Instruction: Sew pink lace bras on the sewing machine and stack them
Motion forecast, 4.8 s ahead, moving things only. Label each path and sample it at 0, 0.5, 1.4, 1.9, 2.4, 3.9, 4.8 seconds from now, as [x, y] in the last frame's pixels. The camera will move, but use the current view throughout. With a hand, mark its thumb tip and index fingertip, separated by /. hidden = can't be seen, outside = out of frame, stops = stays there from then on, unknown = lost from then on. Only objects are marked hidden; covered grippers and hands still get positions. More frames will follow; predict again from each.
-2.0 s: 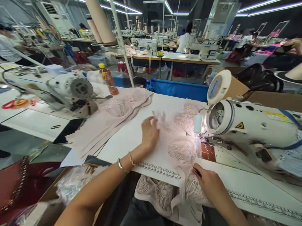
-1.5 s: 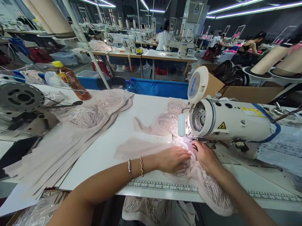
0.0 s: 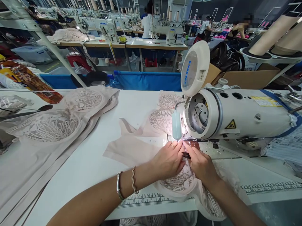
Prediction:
pink lace bra: [193, 181] [194, 181] [190, 172] [186, 169] [188, 163] [188, 158] [188, 157]
black thread snips: [187, 155] [187, 154] [186, 149] [197, 176] [194, 158] hidden [199, 158]
left hand: [184, 161]/[184, 148] [185, 161]/[183, 144] [175, 152]/[180, 153] [184, 163]/[181, 159] [186, 165]/[179, 160] [185, 160]/[180, 150] [185, 159]/[180, 147]
right hand: [192, 152]/[181, 143] [193, 153]/[182, 142] [192, 148]/[182, 144] [193, 166]/[197, 175] [199, 156]/[183, 142] [196, 150]/[188, 143] [204, 153]/[186, 147]

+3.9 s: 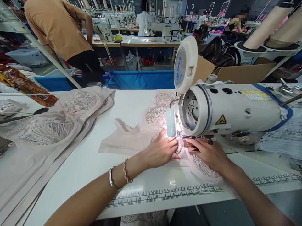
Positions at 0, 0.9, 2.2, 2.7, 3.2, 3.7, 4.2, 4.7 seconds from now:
pink lace bra: [158, 111] [158, 111] [119, 107] [111, 103] outside outside hidden hidden
pink lace bra: [184, 156] [184, 154] [183, 148] stops
black thread snips: hidden [195, 155] [153, 152] [149, 126] [160, 204] outside outside hidden
left hand: [181, 157]/[177, 148] [181, 157]/[177, 144] [95, 90]/[112, 85] [84, 87]/[101, 81] [122, 225]/[133, 214] outside outside outside
right hand: [192, 147]/[185, 141] [201, 150]/[183, 145] [153, 141]/[151, 158] [148, 114]/[149, 125] [140, 207]/[163, 212] outside outside outside

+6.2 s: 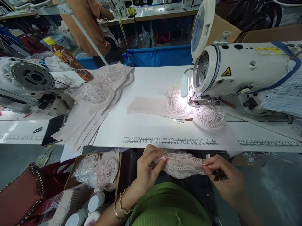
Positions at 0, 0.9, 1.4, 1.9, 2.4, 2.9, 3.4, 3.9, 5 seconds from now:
pink lace bra: [184, 165] [188, 175] [191, 169] [193, 171] [197, 171] [195, 169] [193, 171] [192, 169] [183, 168]
black thread snips: [218, 173] [202, 174] [214, 170] [212, 167] [218, 165] [212, 166] [207, 164] [207, 162] [198, 175]
left hand: [166, 156]/[167, 157] [192, 176]/[190, 178] [185, 166]/[182, 172] [188, 165]/[179, 170] [198, 165]/[194, 169] [196, 159]/[192, 165] [194, 162]/[193, 164] [194, 161]/[192, 165] [187, 153]/[187, 157]
right hand: [203, 164]/[209, 172] [189, 170]/[193, 177] [200, 165]/[202, 172] [201, 160]/[205, 164] [206, 157]/[200, 163] [199, 159]/[199, 163] [194, 157]/[195, 165] [198, 157]/[196, 163] [191, 173]/[196, 178]

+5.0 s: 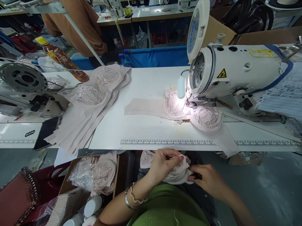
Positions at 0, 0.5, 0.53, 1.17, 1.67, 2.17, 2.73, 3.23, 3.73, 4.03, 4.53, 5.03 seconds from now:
pink lace bra: [179, 171] [184, 187] [182, 186] [183, 152] [166, 131] stops
pink lace bra: [190, 113] [190, 113] [190, 113] [190, 113] [190, 114] [186, 111] [187, 112] [186, 113] [179, 111] [180, 109] [179, 108] [179, 106]
black thread snips: [196, 176] [198, 169] [199, 169] [202, 160] [206, 111] hidden hidden [197, 118] [194, 117] [198, 120] stops
left hand: [184, 155]/[185, 159] [178, 182]/[179, 182] [172, 180]/[172, 181] [177, 163]/[178, 165] [181, 116]/[182, 119] [176, 111]/[181, 114] [183, 113]/[182, 116] [181, 116]/[186, 110] [179, 107]/[182, 110] [185, 119]/[184, 120] [179, 110]/[182, 114] [179, 110]/[181, 113]

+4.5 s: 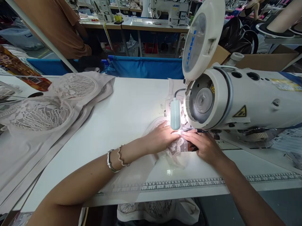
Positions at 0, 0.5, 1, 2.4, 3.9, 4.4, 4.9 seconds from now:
pink lace bra: [173, 137] [173, 136] [172, 133] [164, 120] [161, 107] stops
pink lace bra: [57, 102] [57, 102] [57, 102] [57, 102] [51, 104] [99, 134] [164, 176]
left hand: [172, 136]/[176, 139] [172, 136]/[175, 139] [176, 139]/[172, 136] [175, 134]/[181, 134] [55, 124]/[61, 117] unknown

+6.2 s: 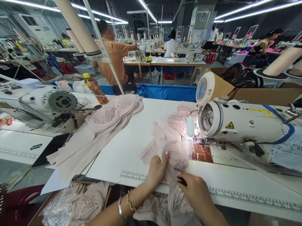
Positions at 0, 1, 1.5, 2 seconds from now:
pink lace bra: [174, 173] [201, 172] stops
black thread snips: [182, 181] [203, 152] [200, 154] [197, 154]
left hand: [172, 152]/[168, 162] [192, 155]/[195, 154] [197, 162]/[195, 150] [196, 162]/[196, 150]
right hand: [181, 181]/[177, 183] [200, 150]/[200, 151] [202, 151]/[199, 153] [200, 151]/[194, 146]

